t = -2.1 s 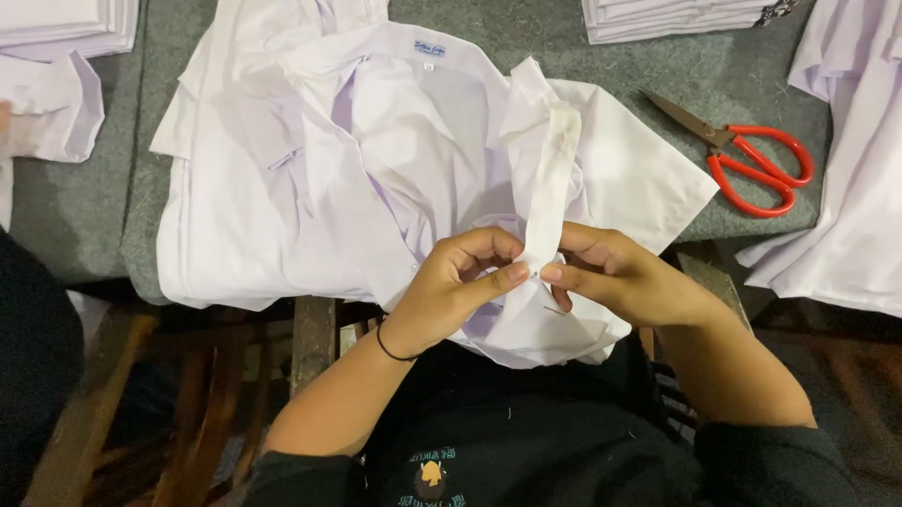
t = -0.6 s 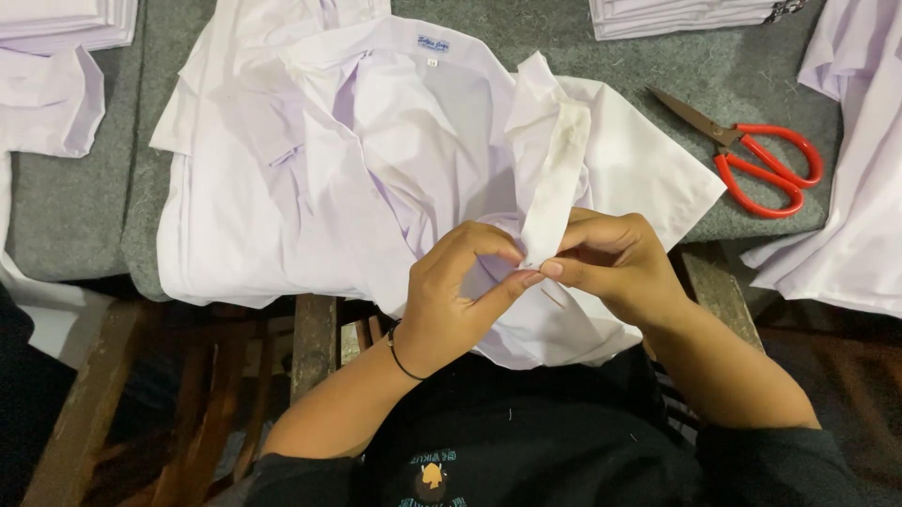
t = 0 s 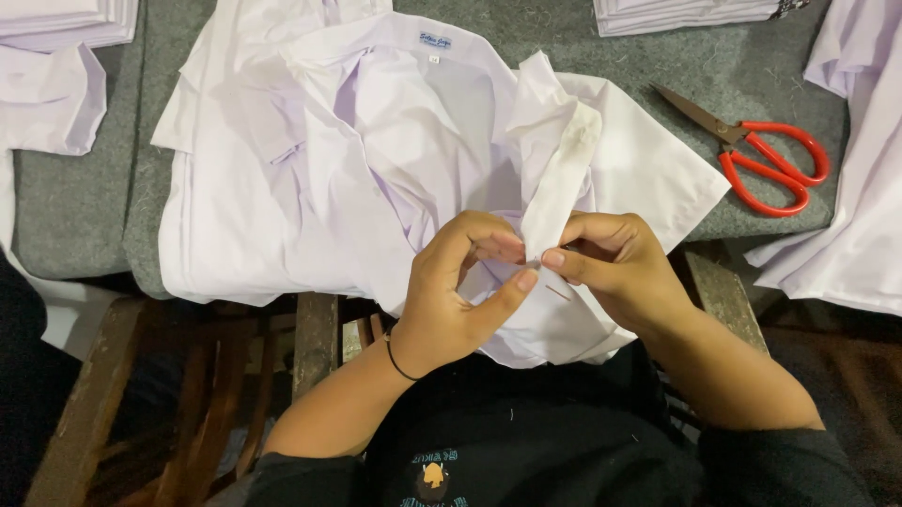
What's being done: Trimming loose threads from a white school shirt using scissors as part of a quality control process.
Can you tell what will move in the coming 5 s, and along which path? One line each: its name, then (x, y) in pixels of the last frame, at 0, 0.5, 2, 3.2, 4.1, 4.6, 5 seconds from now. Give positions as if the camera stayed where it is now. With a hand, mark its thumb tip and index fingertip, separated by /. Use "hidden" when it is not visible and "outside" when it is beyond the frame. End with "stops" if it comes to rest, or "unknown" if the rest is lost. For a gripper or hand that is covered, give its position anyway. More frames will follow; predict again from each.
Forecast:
left hand: (536, 269)/(519, 243) (521, 253)/(511, 235) (520, 251)/(517, 249) (510, 250)/(509, 240) (527, 269)/(508, 243) (520, 270)/(510, 250) (512, 255)/(531, 245)
right hand: (539, 259)/(538, 262) (532, 272)/(532, 270) (537, 266)/(507, 245) (533, 248)/(539, 250) (546, 246)/(539, 250) (738, 144)/(761, 110) (749, 177)/(774, 153)

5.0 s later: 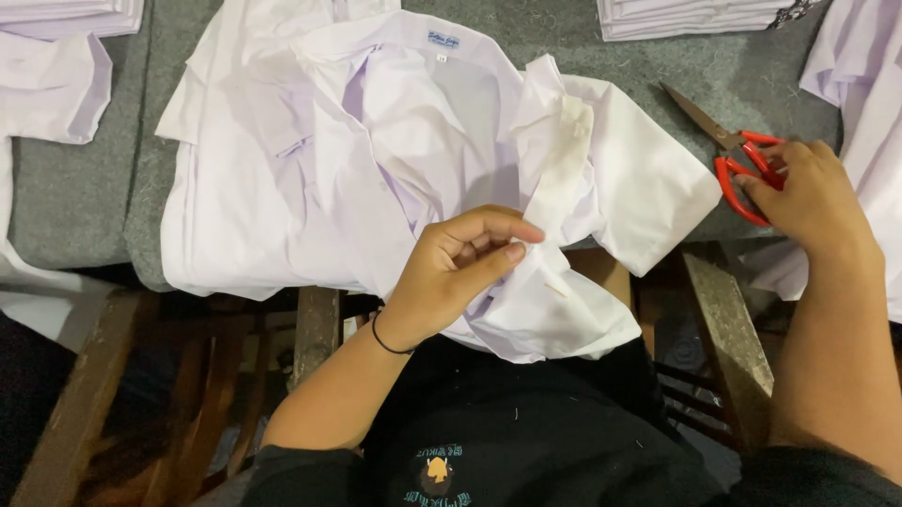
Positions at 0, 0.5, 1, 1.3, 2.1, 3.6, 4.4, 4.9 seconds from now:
red-handled scissors: (738, 148) (789, 215) (668, 329) (667, 331) (665, 329) (646, 324) (645, 326) (668, 274)
left hand: (520, 249)/(539, 239) (525, 263)/(534, 239) (522, 273)/(533, 247) (526, 276)/(538, 254) (524, 276)/(543, 256) (531, 278)/(548, 263) (525, 289)/(546, 262) (506, 252)/(536, 244)
right hand: (745, 181)/(769, 159) (839, 290)/(756, 225) (752, 383)/(654, 302) (754, 384)/(647, 317) (760, 375)/(633, 334) (765, 329)/(626, 360) (748, 320)/(648, 366) (787, 323)/(633, 241)

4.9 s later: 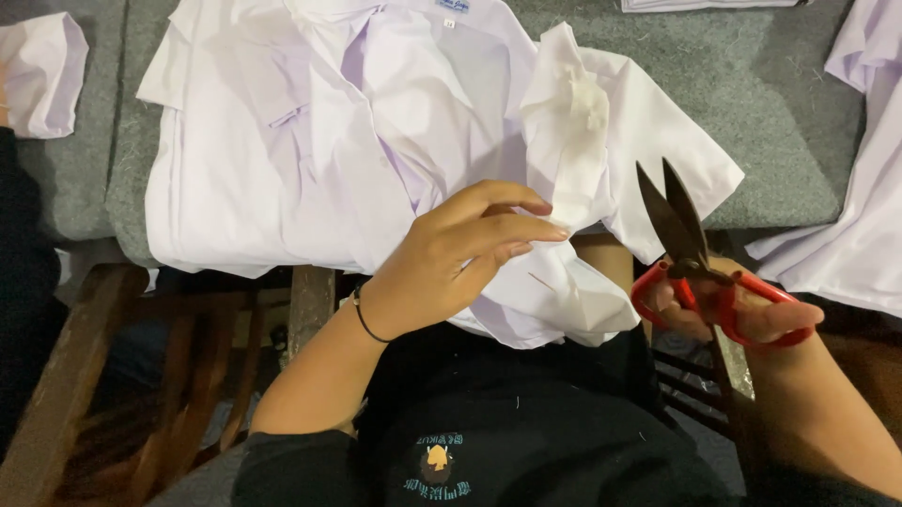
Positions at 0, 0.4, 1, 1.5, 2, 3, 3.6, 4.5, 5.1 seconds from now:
red-handled scissors: (696, 268) (655, 290) (658, 291) (663, 287) (672, 288) (688, 288) (706, 288) (701, 283) (688, 290)
left hand: (520, 237)/(557, 231) (528, 284)/(556, 220) (523, 266)/(536, 235) (533, 269)/(532, 232) (531, 263)/(532, 231) (534, 248)/(535, 244) (554, 306)/(567, 252) (540, 247)/(537, 248) (543, 242)/(539, 265)
right hand: (818, 323)/(656, 230) (673, 379)/(661, 282) (630, 360)/(692, 271) (626, 326)/(708, 283) (631, 329)/(714, 280) (654, 306)/(738, 289) (670, 298)/(748, 277) (663, 319)/(734, 267) (648, 319)/(718, 263)

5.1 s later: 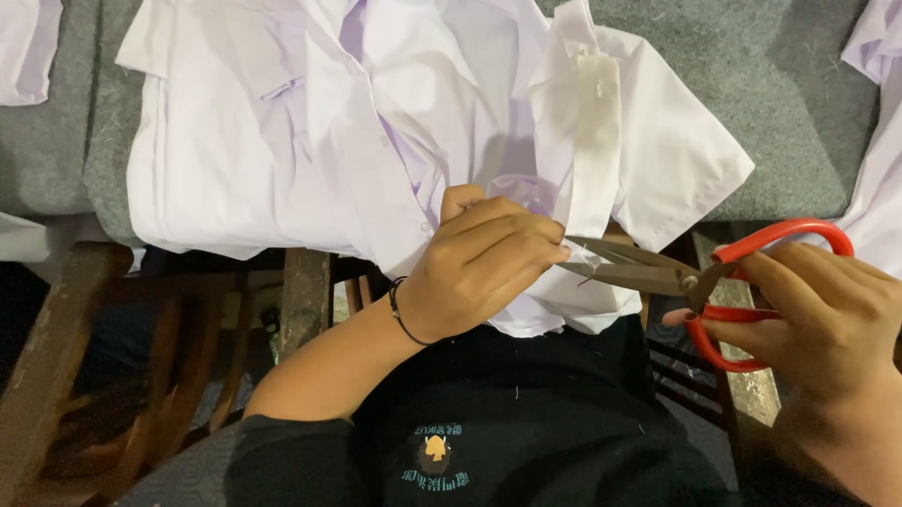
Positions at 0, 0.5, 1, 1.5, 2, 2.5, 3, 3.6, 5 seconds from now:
red-handled scissors: (702, 283) (713, 281) (720, 274) (721, 270) (711, 272) (708, 273) (703, 275) (726, 272) (710, 324)
left hand: (559, 231)/(555, 255) (563, 246)/(557, 256) (568, 242)/(560, 240) (566, 237)/(570, 219) (561, 252)/(567, 219) (560, 255)/(564, 205) (567, 261)/(559, 200) (561, 257)/(575, 225) (566, 245)/(576, 236)
right hand: (660, 312)/(735, 256) (673, 296)/(750, 261) (674, 280)/(765, 278) (679, 286)/(752, 261) (671, 303)/(768, 280) (668, 295)/(764, 284) (665, 303)/(762, 285) (681, 296)/(745, 240) (731, 355)/(682, 348)

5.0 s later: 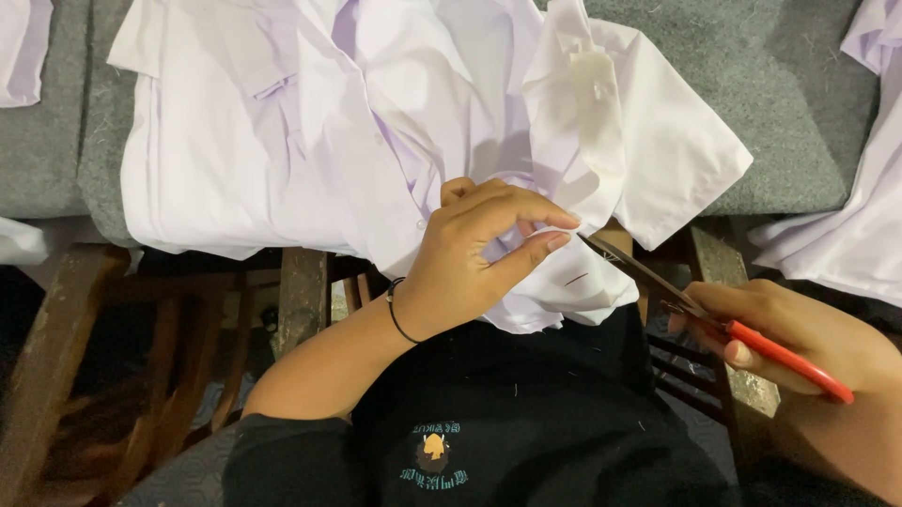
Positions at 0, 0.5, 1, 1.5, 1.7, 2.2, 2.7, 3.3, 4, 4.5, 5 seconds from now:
red-handled scissors: (708, 318) (701, 310) (700, 287) (710, 285) (710, 285) (705, 286) (706, 301) (700, 290) (702, 287) (701, 281) (696, 304)
left hand: (561, 240)/(570, 230) (561, 237)/(567, 222) (556, 230)/(561, 215) (553, 227)/(563, 210) (555, 227)/(561, 210) (556, 232)/(565, 218) (560, 240)/(568, 223) (557, 238)/(568, 223) (548, 227)/(562, 205) (550, 225)/(560, 210) (553, 233)/(561, 200)
right hand: (729, 349)/(680, 342) (718, 355)/(710, 336) (679, 341)/(726, 273) (686, 327)/(752, 276) (678, 317)/(765, 297) (672, 317)/(751, 282) (703, 354)/(709, 277) (685, 346)/(712, 274) (669, 312)/(767, 306) (675, 329)/(732, 280) (736, 324)/(658, 329)

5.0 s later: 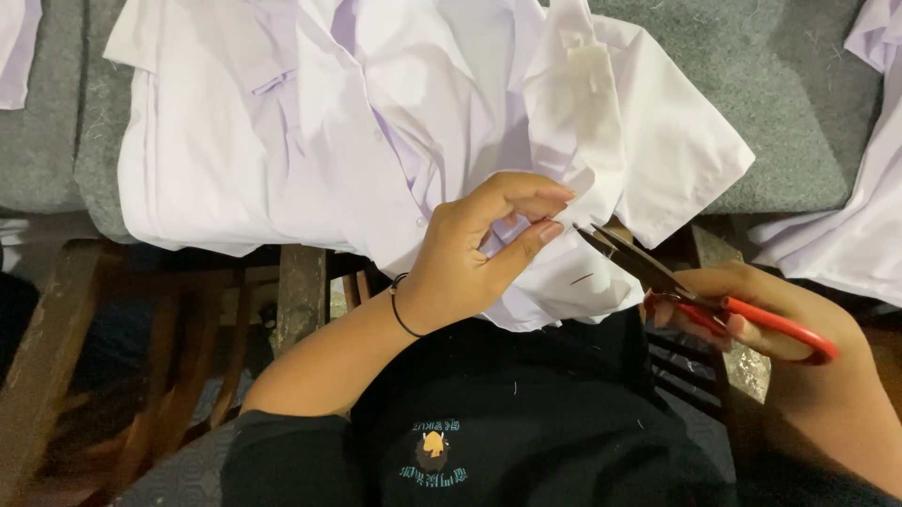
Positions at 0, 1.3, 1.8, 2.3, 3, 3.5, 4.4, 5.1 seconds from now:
red-handled scissors: (696, 303) (706, 267) (697, 267) (697, 266) (696, 265) (696, 266) (739, 230) (779, 93)
left hand: (553, 231)/(561, 197) (560, 251)/(535, 217) (560, 249)/(531, 216) (558, 244)/(526, 211) (557, 241)/(511, 190) (553, 241)/(513, 191) (555, 239)/(551, 204) (570, 258)/(581, 250)
right hand: (736, 323)/(658, 328) (668, 311)/(748, 254) (650, 286)/(763, 281) (670, 297)/(773, 287) (656, 292)/(770, 289) (659, 282)/(757, 280) (680, 265)/(768, 219) (748, 116)/(802, 114)

